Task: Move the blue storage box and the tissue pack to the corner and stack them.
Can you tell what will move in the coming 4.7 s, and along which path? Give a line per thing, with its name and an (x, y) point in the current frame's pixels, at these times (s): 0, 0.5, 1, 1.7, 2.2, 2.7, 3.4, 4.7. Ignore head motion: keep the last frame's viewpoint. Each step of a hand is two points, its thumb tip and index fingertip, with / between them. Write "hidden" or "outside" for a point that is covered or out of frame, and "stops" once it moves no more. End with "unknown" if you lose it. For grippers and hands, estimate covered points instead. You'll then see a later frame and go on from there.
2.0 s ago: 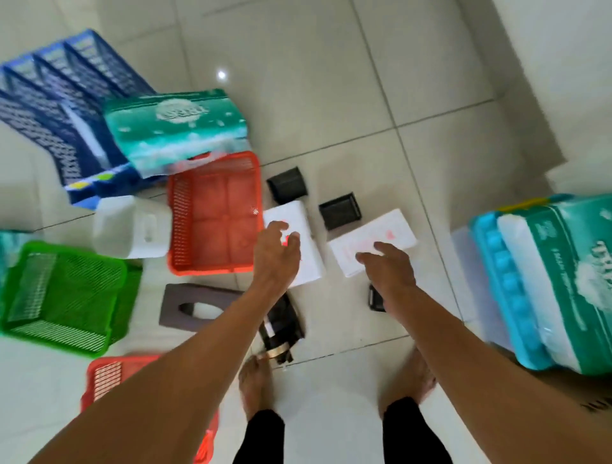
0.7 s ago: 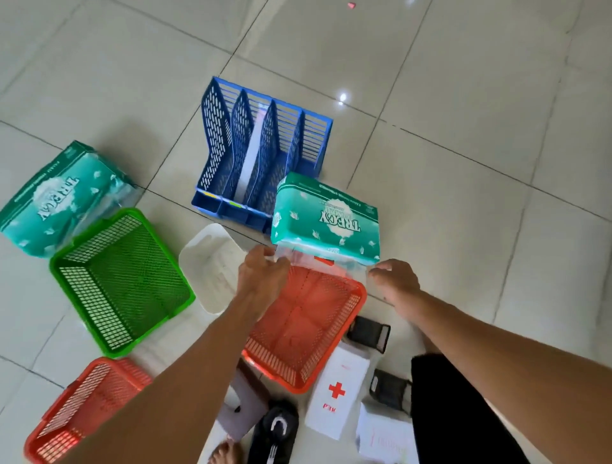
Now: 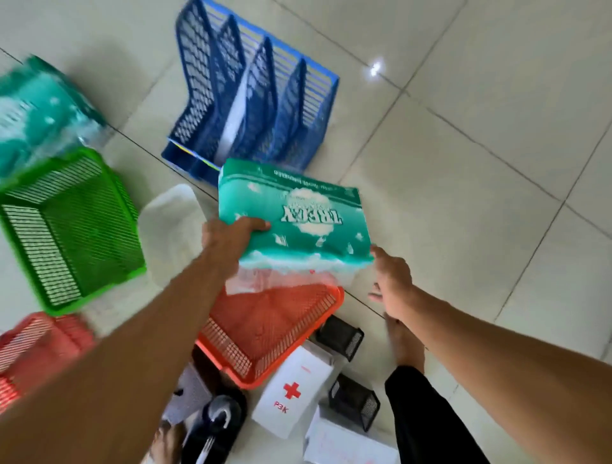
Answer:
green Trecy tissue pack: (295, 222) outside hidden outside outside outside stops
right hand: (371, 245)/(372, 264) outside outside outside outside outside unknown

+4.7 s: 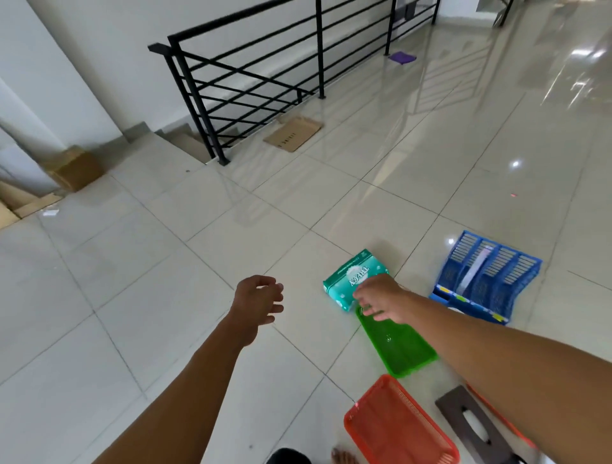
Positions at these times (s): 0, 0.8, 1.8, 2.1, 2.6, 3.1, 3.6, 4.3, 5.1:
green Trecy tissue pack: (355, 277) (355, 277) (355, 277) (353, 280) (347, 277) (372, 266) (398, 299) outside outside
left hand: (281, 287)/(279, 284) (334, 166)/(334, 166) (369, 234)/(371, 236) (367, 263)/(381, 260) (363, 259)/(371, 258) (391, 215)/(406, 222) (412, 175)/(443, 195) outside unknown
right hand: (356, 293)/(356, 290) (362, 214)/(363, 215) (349, 257)/(350, 255) (346, 280)/(341, 293) (339, 278)/(334, 293) (338, 258)/(340, 268) (310, 272)/(320, 285) outside unknown

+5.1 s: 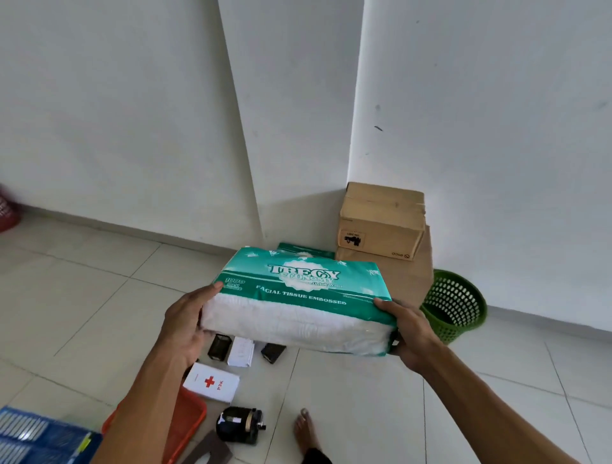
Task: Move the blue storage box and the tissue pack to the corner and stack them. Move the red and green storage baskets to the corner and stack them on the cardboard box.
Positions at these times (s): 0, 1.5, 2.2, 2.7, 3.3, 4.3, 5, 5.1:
green Trecy tissue pack: (301, 297) (295, 252) (305, 251) (302, 260) stops
red plastic basket: (172, 426) (172, 426) (172, 426) (172, 426) (172, 426) (157, 416) (150, 379) (144, 379)
left hand: (223, 289)/(220, 289) (269, 249)/(267, 255) (282, 255)/(272, 258) (265, 270)/(259, 275) (230, 365)/(230, 361) (177, 460)/(178, 454) (168, 439)/(169, 437) (153, 433)/(157, 440)
right hand: (373, 303)/(373, 299) (321, 260)/(325, 255) (309, 261)/(324, 253) (283, 281)/(283, 269) (243, 329)/(240, 331) (194, 418)/(197, 412) (194, 375)/(188, 371) (196, 371)/(186, 367)

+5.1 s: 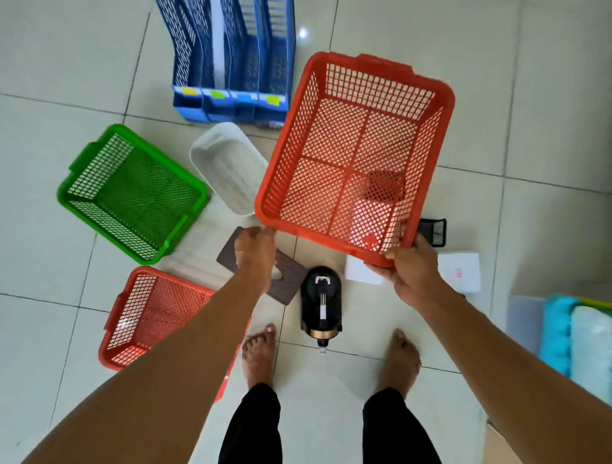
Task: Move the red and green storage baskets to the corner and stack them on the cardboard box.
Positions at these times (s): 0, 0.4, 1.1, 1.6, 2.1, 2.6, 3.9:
red plastic basket: (356, 158) (423, 127) hidden hidden hidden hidden hidden
left hand: (276, 226)/(271, 232) (145, 63)/(208, 117) unknown
right hand: (385, 257)/(387, 229) (532, 363)/(543, 305) unknown

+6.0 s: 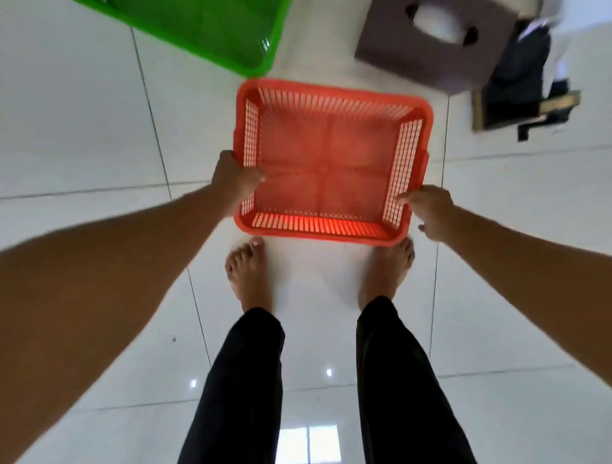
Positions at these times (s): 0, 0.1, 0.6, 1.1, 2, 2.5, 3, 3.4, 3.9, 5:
red plastic basket: (330, 163) (330, 161) (473, 148) hidden hidden hidden hidden hidden hidden hidden
left hand: (248, 248)/(245, 238) (230, 243)/(232, 236) (186, 100)/(201, 39) unknown
right hand: (396, 204)/(410, 197) (395, 205)/(401, 196) outside unknown

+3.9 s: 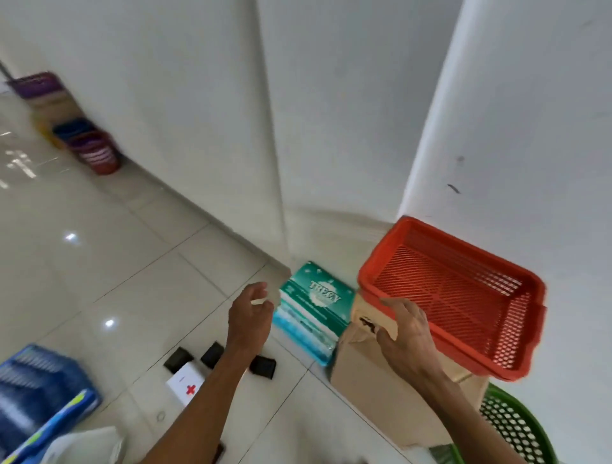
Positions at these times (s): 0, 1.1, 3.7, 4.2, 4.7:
green plastic basket: outside outside outside outside (85, 437)
left hand: (269, 304)/(269, 286) outside unknown
right hand: (380, 331)/(380, 300) outside outside outside outside

